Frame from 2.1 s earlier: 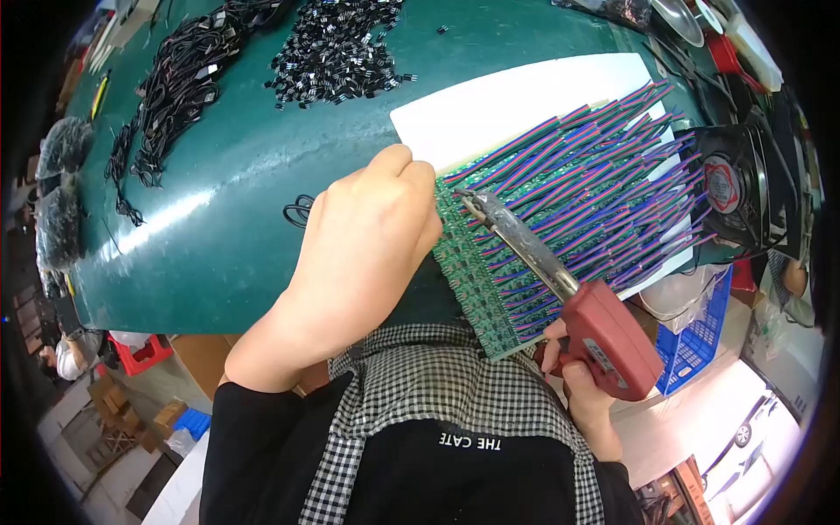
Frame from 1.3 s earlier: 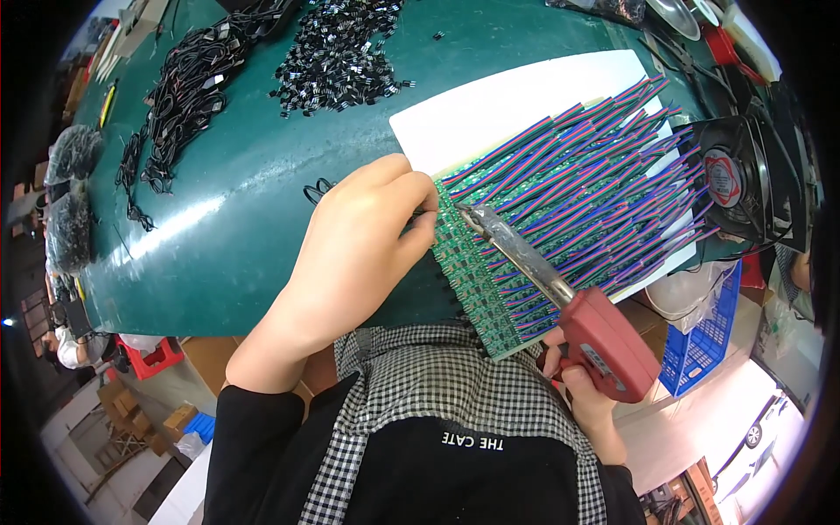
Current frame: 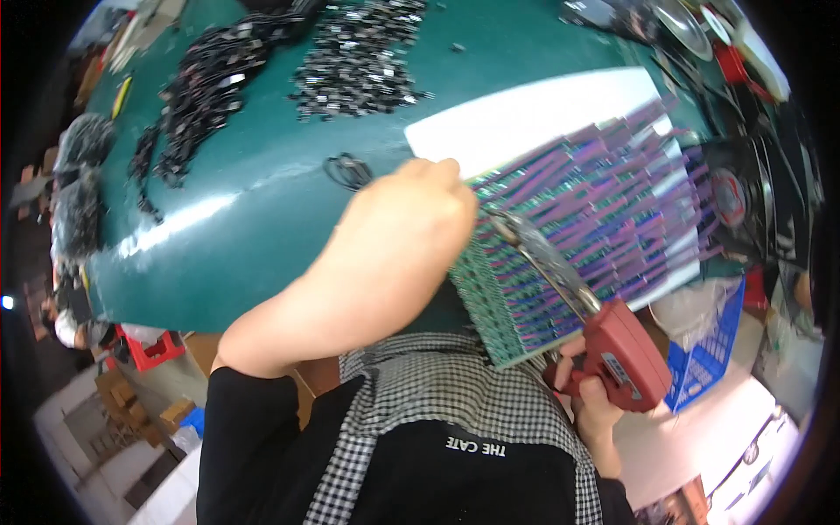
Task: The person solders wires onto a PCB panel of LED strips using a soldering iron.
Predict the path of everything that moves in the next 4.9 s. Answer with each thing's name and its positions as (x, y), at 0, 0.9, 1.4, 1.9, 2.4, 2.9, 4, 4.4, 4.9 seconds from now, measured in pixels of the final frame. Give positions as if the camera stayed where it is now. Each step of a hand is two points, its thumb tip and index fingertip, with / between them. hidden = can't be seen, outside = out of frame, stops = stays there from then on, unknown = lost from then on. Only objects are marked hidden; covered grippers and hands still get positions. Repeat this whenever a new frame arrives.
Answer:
red soldering gun: (604, 328) (628, 319) (627, 322) (616, 305) (621, 323) (604, 326) (609, 312) (606, 314) (618, 329)
coiled black USB cable: (350, 173) (370, 225) stops
coiled black USB cable: hidden (269, 199) (267, 205) (472, 332) (507, 350) (501, 368) (503, 363) (502, 376) (415, 261)
left hand: (435, 224)/(434, 218) (258, 213)/(271, 199) (261, 185)/(247, 178) (483, 348)/(510, 282) (500, 361)/(521, 346) (512, 378)/(518, 361) (520, 371)/(516, 363) (523, 375)/(522, 370) (439, 252)/(435, 246)
right hand: (577, 390)/(579, 323) (607, 379)/(609, 322) (605, 382)/(610, 324) (548, 365)/(579, 311) (545, 365)/(574, 321) (537, 372)/(558, 331) (537, 370)/(570, 317) (541, 374)/(563, 330) (583, 392)/(603, 318)

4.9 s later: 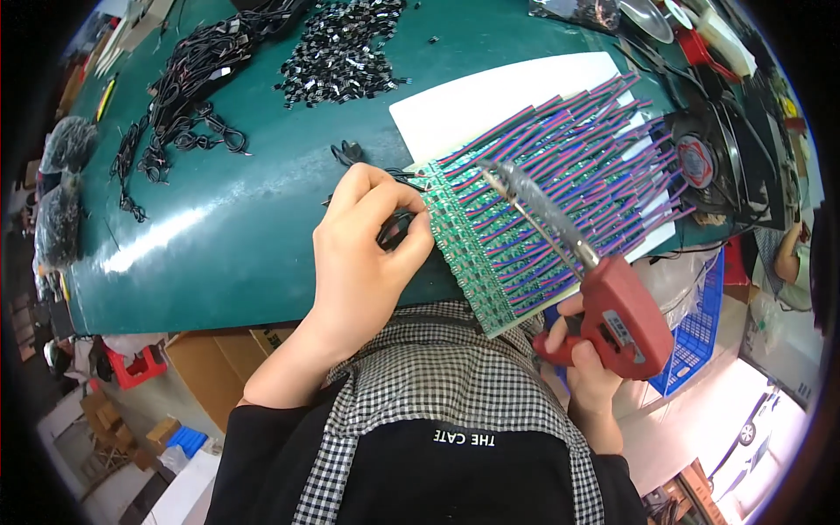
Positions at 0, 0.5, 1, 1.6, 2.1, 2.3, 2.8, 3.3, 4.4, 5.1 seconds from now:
red soldering gun: (601, 282) (572, 300) (563, 295) (583, 289) (580, 298) (573, 300) (568, 300) (617, 285) (609, 272) (630, 254)
coiled black USB cable: (394, 228) (421, 209) hidden hidden (423, 216) hidden hidden hidden (384, 234) (384, 234)
coiled black USB cable: (226, 133) (226, 133) (226, 133) (226, 133) (226, 133) (226, 133) (226, 133) (226, 133) (511, 302) (479, 319)
left hand: (417, 219)/(413, 211) (423, 203)/(415, 200) (419, 203)/(416, 193) (416, 202)/(416, 193) (425, 210)/(422, 203) (428, 210)/(423, 202) (427, 209)/(423, 198) (431, 210)/(426, 201) (497, 317)/(526, 286) (519, 340)/(518, 340)
right hand: (576, 346)/(585, 276) (545, 356)/(559, 284) (531, 351)/(553, 286) (563, 357)/(564, 290) (563, 364)/(562, 296) (551, 368)/(561, 292) (541, 357)/(558, 289) (604, 345)/(596, 293) (517, 345)/(553, 287) (569, 325)/(597, 268)

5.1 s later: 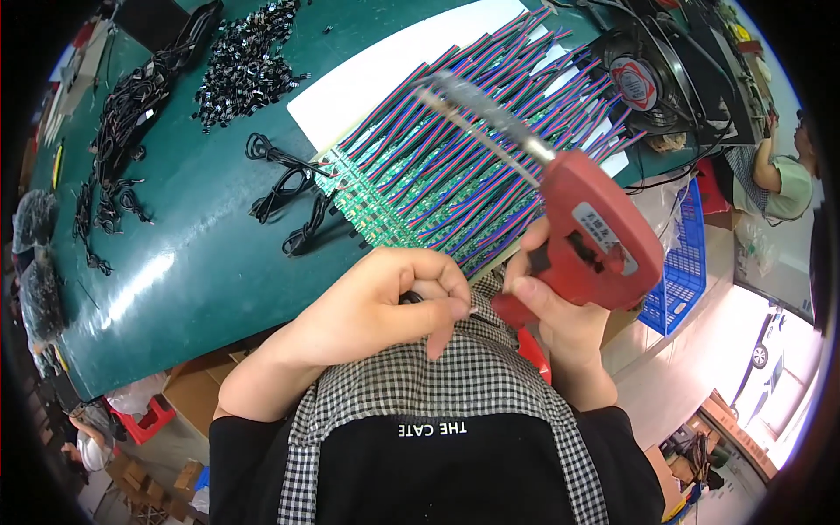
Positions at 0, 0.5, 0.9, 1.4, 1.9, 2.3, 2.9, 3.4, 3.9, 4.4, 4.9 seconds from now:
red soldering gun: (571, 194) (533, 219) (545, 200) (550, 199) (566, 225) (534, 277) (532, 278) (539, 272) (541, 275) (533, 284) (554, 262)
coiled black USB cable: (413, 298) (421, 300) (425, 293) (449, 291) (291, 208) (333, 210) hidden hidden (340, 210) hidden hidden
left hand: (464, 312)/(464, 312) (463, 310)/(463, 309) (472, 295)/(468, 296) (480, 295)/(475, 283) (317, 193)/(310, 185) (339, 207)/(335, 198) (344, 205)/(337, 196) (343, 206)/(337, 197) (349, 212)/(347, 198) (352, 212)/(346, 201) (358, 212)/(353, 203)
right hand: (516, 286)/(537, 218) (484, 309)/(491, 249) (491, 288)/(506, 229) (496, 283)/(525, 232) (550, 298)/(543, 231) (505, 340)/(519, 267) (505, 333)/(509, 289) (505, 326)/(516, 271) (515, 335)/(520, 266) (508, 334)/(512, 290) (545, 329)/(533, 269)

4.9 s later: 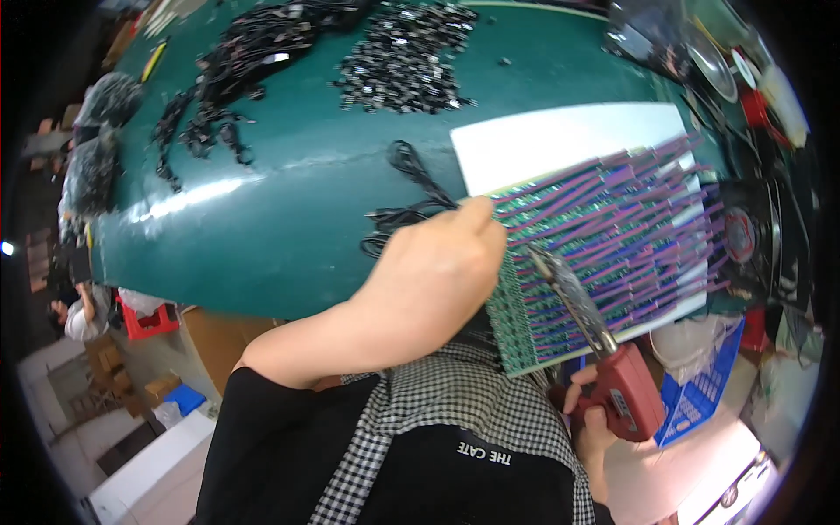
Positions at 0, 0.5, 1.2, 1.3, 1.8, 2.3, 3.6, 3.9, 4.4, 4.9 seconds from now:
red soldering gun: (614, 364) (589, 363) (615, 364) (619, 362) (627, 355) (632, 355) (646, 350) (605, 317) (625, 330) (613, 329)
bunch of black USB cables: (262, 43) (262, 43) (262, 43) (262, 43) (274, 30) (281, 109) (275, 127) stops
coiled black USB cable: hidden hidden hidden hidden hidden hidden (435, 338) (529, 357) (492, 373) (489, 370)
left hand: (479, 260)/(479, 252) (472, 258)/(475, 248) (474, 264)/(474, 251) (487, 262)/(479, 252) (290, 28)/outside (290, 136)/(277, 95) (469, 323)/(461, 324) (513, 359)/(522, 358) (526, 377)/(531, 371) (522, 372)/(519, 368)
right hand: (585, 418)/(594, 360) (550, 399)/(572, 356) (582, 414)/(595, 359) (589, 414)/(598, 362) (603, 405)/(610, 355) (607, 404)/(614, 356) (556, 398)/(604, 351) (517, 377)/(595, 297) (545, 368)/(598, 323) (537, 371)/(613, 308)

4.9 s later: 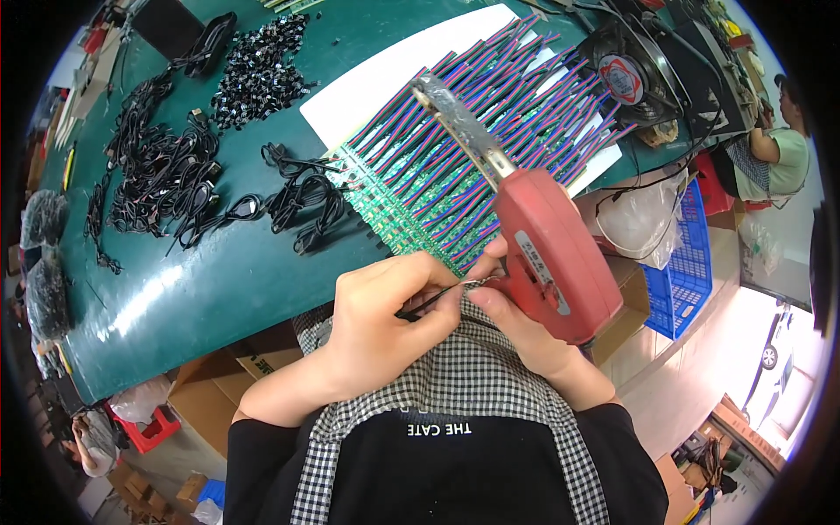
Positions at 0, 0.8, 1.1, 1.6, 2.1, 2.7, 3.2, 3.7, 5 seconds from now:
red soldering gun: (529, 214) (532, 206) (536, 201) (557, 252) (548, 274) (543, 277) (549, 270) (544, 275) (717, 246)
coiled black USB cable: (417, 306) (415, 309) (413, 306) (342, 234) (359, 222) (361, 216) (362, 215) (365, 222) (339, 220)
left hand: (452, 294)/(443, 289) (457, 296)/(450, 289) (456, 290)/(451, 286) (357, 214)/(345, 213) (360, 208)/(356, 206) (362, 209)/(357, 208) (362, 209)/(354, 210) (367, 216)/(365, 206) (354, 212)/(348, 206)
right hand: (471, 290)/(520, 195) (473, 293)/(532, 179) (474, 284)/(493, 215) (540, 316)/(532, 257) (515, 324)/(522, 282) (518, 335)/(523, 283) (517, 326)/(523, 265) (527, 338)/(524, 271) (695, 246)/(703, 232)

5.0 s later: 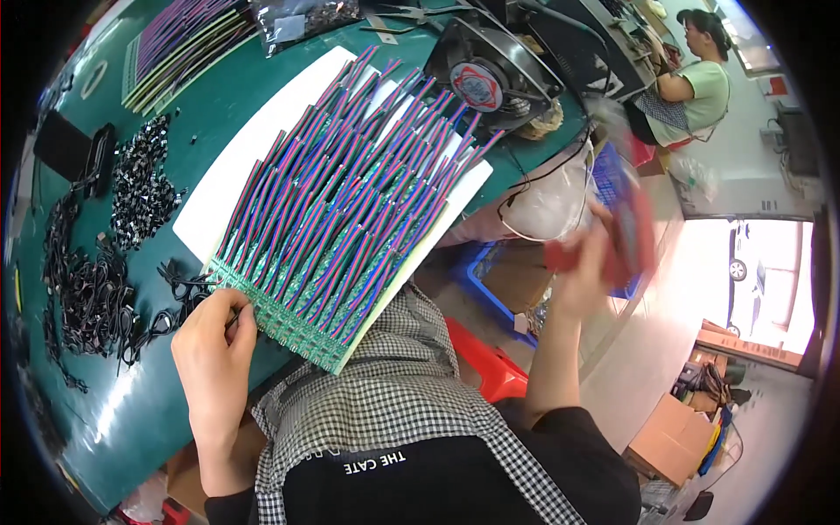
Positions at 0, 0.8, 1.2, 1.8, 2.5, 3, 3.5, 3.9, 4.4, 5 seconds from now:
red soldering gun: (623, 217) (450, 312) (447, 314) (445, 311) (446, 311) (439, 307) stops
coiled black USB cable: (232, 323) (181, 320) (180, 317) (179, 316) (178, 318) (178, 333) (226, 322) (233, 316) hidden hidden
left hand: (242, 312)/(235, 309) (252, 337)/(252, 311) (256, 336)/(252, 309) (256, 338)/(254, 309) (255, 337)/(254, 308) (254, 339)/(249, 315) (231, 316)/(224, 299) (240, 308)/(232, 303) stops
right hand: (597, 225)/(604, 207) (436, 365)/(427, 324) (439, 365)/(432, 334) (433, 369)/(426, 328) (433, 362)/(426, 331) (433, 371)/(422, 305) (438, 359)/(415, 308) (428, 366)/(412, 303) (426, 369)/(415, 319) (421, 371)/(412, 314)

